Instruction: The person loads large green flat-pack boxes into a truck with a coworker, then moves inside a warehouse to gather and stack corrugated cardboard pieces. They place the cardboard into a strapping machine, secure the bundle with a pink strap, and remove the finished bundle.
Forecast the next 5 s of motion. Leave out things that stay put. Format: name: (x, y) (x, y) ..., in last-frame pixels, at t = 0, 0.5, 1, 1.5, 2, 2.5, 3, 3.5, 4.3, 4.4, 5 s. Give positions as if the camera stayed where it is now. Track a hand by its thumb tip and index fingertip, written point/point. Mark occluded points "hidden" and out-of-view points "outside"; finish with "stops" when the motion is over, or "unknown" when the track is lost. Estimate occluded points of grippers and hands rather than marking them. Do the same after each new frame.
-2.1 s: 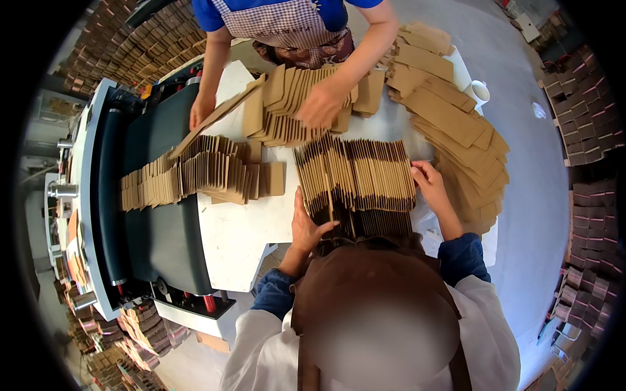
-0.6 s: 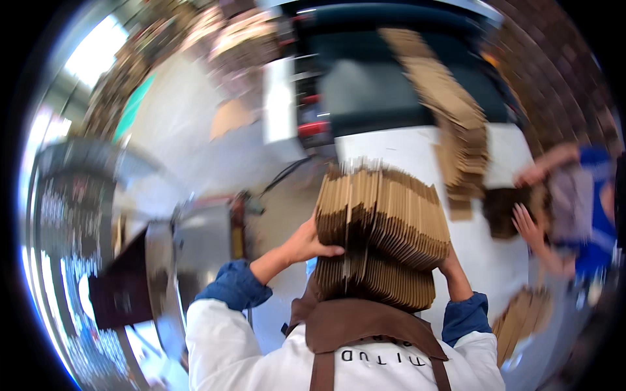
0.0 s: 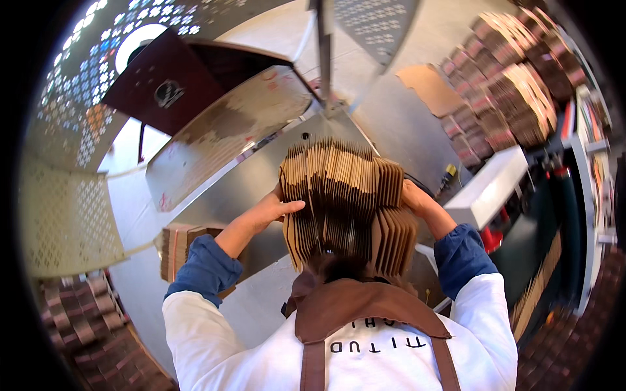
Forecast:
stack of folded brown cardboard blanks: (344, 200) (318, 177) (312, 173) (321, 196) (322, 191) (324, 190) (294, 150) (301, 147) (309, 148) stops
left hand: (304, 206)/(304, 191) (291, 211)/(279, 188) (284, 193)/(275, 178) (272, 180)/(283, 193) (286, 181)/(289, 189) (291, 184)/(289, 189) (290, 185)/(263, 172) (304, 177)/(270, 162) (305, 180)/(284, 175) stops
right hand: (389, 181)/(382, 192) (353, 146)/(344, 154) (352, 146)/(346, 159) (347, 147)/(345, 166) (347, 144)/(346, 163) (345, 146)/(347, 165) (338, 129)/(330, 114) (286, 117)/(273, 95) (344, 125)/(348, 113) (353, 130)/(358, 121) (343, 161)/(348, 141)

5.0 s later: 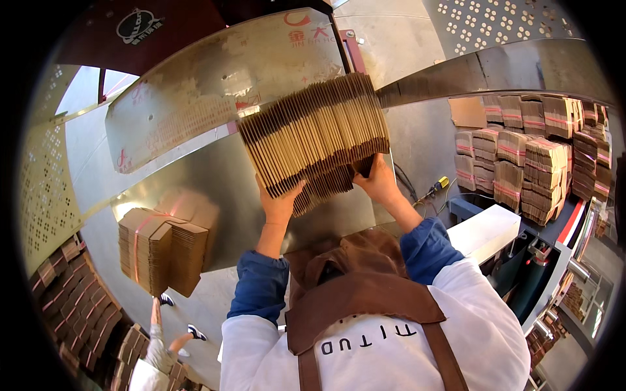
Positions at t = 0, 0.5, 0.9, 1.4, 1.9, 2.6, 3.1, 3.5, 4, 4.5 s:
stack of folded brown cardboard blanks: (317, 143) (319, 136) (313, 103) (314, 104) (318, 97) (318, 91) (320, 91) (325, 91) (318, 90) (319, 92)
left hand: (302, 186)/(277, 172) (301, 178)/(274, 158) (291, 145)/(265, 121) (289, 144)/(267, 124) (292, 140)/(256, 118) (295, 135)/(258, 111) (295, 134)/(259, 108) unknown
right hand: (356, 176)/(371, 152) (356, 168)/(369, 149) (349, 141)/(362, 122) (354, 143)/(367, 117) (359, 139)/(366, 123) (358, 137)/(364, 118) (358, 137)/(366, 120) (358, 138)/(366, 120) stops

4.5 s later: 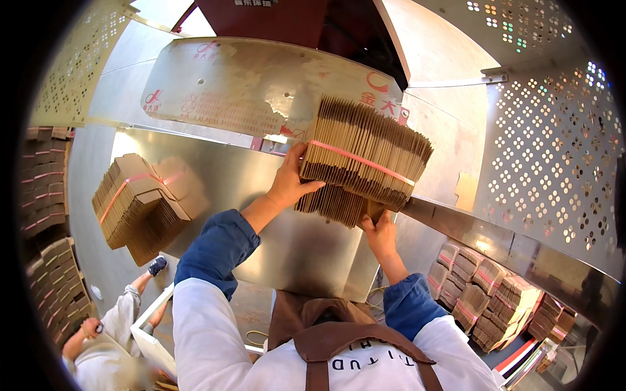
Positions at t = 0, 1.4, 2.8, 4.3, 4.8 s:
stack of folded brown cardboard blanks: (362, 161) (285, 230) (324, 244) (336, 261) (341, 262)
left hand: (322, 184)/(305, 143) (221, 214)/(235, 207) (341, 302)/(342, 267) (339, 305)/(345, 289) (341, 309)/(350, 298)
right hand: (366, 216)/(382, 206) (319, 271)/(341, 242) (367, 260)/(344, 246) (406, 285)/(406, 268) (412, 291)/(407, 273)

